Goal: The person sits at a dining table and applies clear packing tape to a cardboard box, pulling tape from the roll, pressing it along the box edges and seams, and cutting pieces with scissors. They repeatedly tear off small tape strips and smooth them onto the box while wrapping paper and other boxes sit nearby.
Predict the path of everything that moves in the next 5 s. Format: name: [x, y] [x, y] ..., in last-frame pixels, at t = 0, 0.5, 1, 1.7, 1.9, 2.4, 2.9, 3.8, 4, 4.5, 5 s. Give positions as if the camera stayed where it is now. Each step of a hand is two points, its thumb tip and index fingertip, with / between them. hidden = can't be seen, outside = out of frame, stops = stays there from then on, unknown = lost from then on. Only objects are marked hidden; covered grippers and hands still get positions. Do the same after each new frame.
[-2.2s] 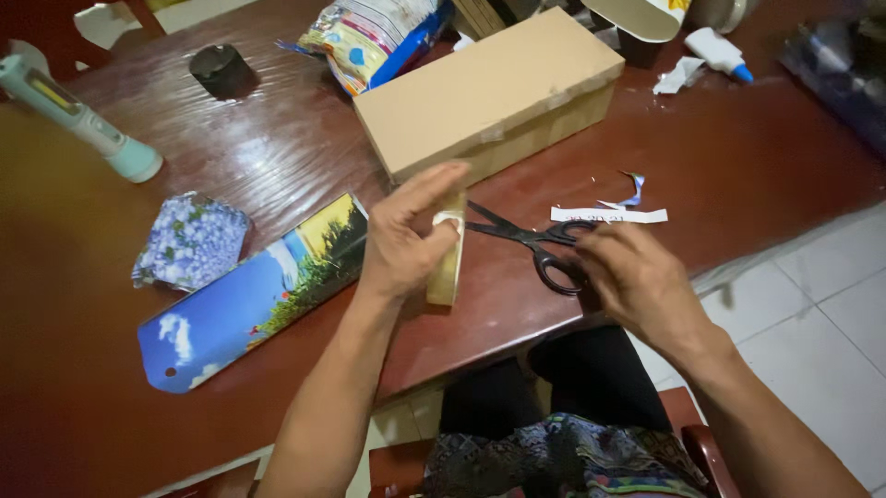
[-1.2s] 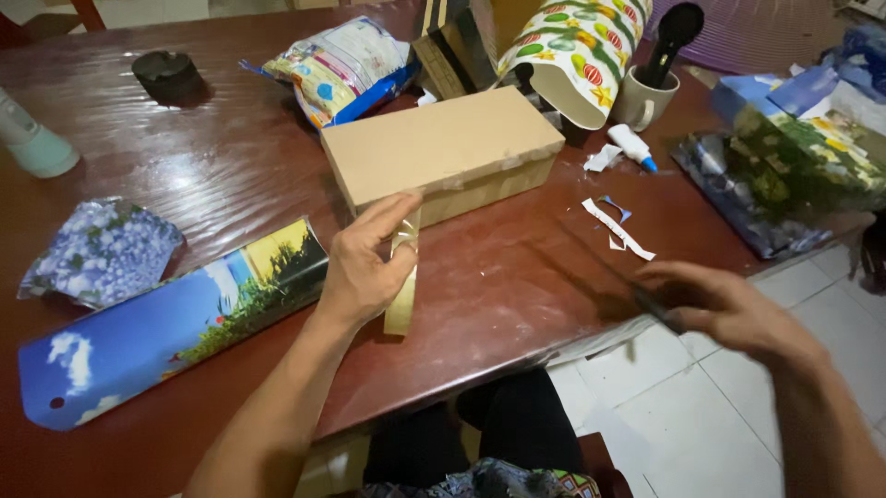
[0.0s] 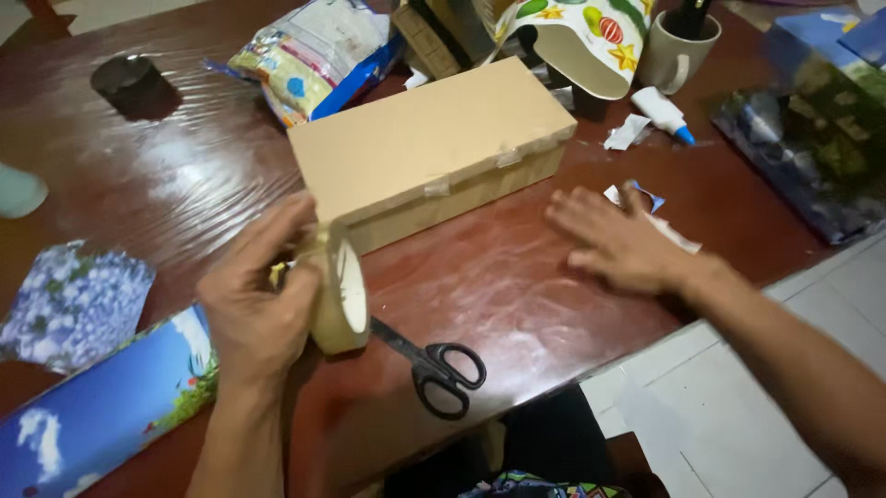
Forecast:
roll of clear packing tape: [336, 288] [323, 292] [325, 308] [349, 304] [361, 301] [372, 317] [403, 322] [396, 336] [393, 333] [383, 335] [397, 340]
white printed paper strip: [662, 228] [691, 196] [691, 196] [691, 196] [691, 196] [691, 196] [691, 196] [691, 196] [691, 196] [691, 196] [648, 177]
crumpled white paper scrap: [627, 133] [627, 133] [627, 133] [627, 133] [627, 133] [627, 133] [627, 133] [627, 133] [612, 134] [639, 133] [658, 195]
left hand: [308, 263]/[299, 202] [299, 244]/[290, 192] [294, 255]/[286, 209] [293, 277]/[283, 199] [310, 283]/[313, 206] [342, 303]/[350, 232] [379, 313]/[388, 243] [395, 316]/[408, 251] [395, 319]/[405, 252] [403, 325]/[414, 255] [407, 319]/[416, 257]
right hand: [570, 268]/[553, 215] [600, 197]/[595, 171] [523, 283]/[535, 270] [555, 260]/[554, 238] [587, 191]/[606, 148] [588, 167]/[603, 147] [581, 160]/[605, 140] [642, 134]/[654, 115] [592, 147]/[626, 117] [647, 115]/[639, 107] [667, 199]/[665, 183]

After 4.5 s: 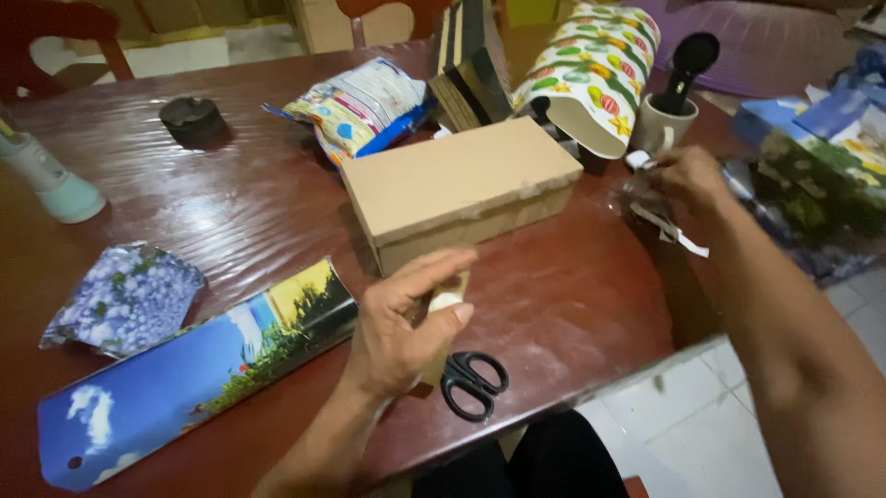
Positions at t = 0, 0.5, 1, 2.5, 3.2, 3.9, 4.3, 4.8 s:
roll of clear packing tape: [440, 325] [451, 332] [457, 327] [454, 327] [462, 315] [458, 336] [458, 327] [457, 324]
white printed paper strip: [671, 231] [652, 223] [641, 233] stops
crumpled white paper scrap: [641, 187] [659, 241] [651, 247] stops
left hand: [459, 316]/[469, 260] [461, 313]/[470, 263] [472, 319]/[478, 268] [470, 319]/[473, 269] [468, 318]/[474, 271] [476, 325]/[479, 275] [474, 320]/[477, 273] [474, 317]/[477, 271]
right hand: [647, 173]/[640, 167] [666, 245]/[663, 232] [671, 204]/[688, 200] [618, 200]/[633, 192] [628, 193]/[636, 189] [633, 204]/[640, 196] [631, 197]/[631, 197] [624, 189]/[631, 191]

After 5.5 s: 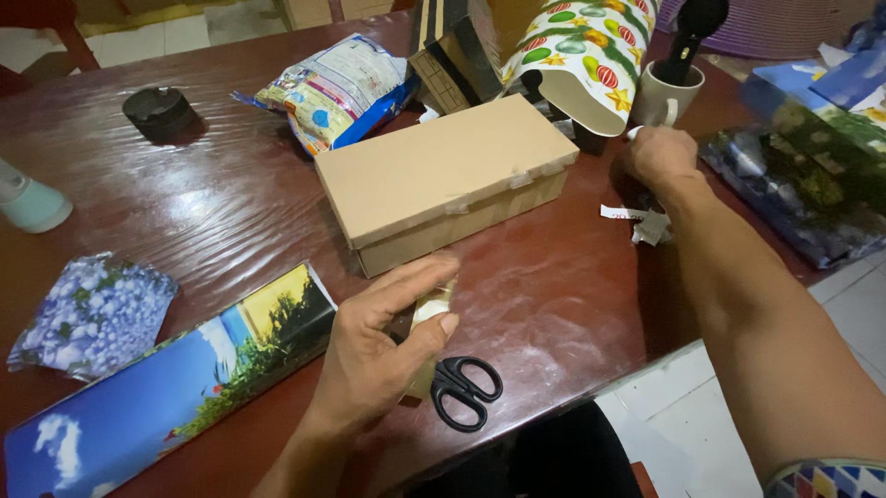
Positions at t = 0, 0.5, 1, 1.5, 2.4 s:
small piece of clear tape: hidden [665, 153] [581, 143] [486, 195] [488, 191]
right hand: [635, 149]/[644, 151] [676, 131]/[666, 133] [610, 147]/[598, 142] [503, 215]/[504, 195] [500, 222]/[497, 189]

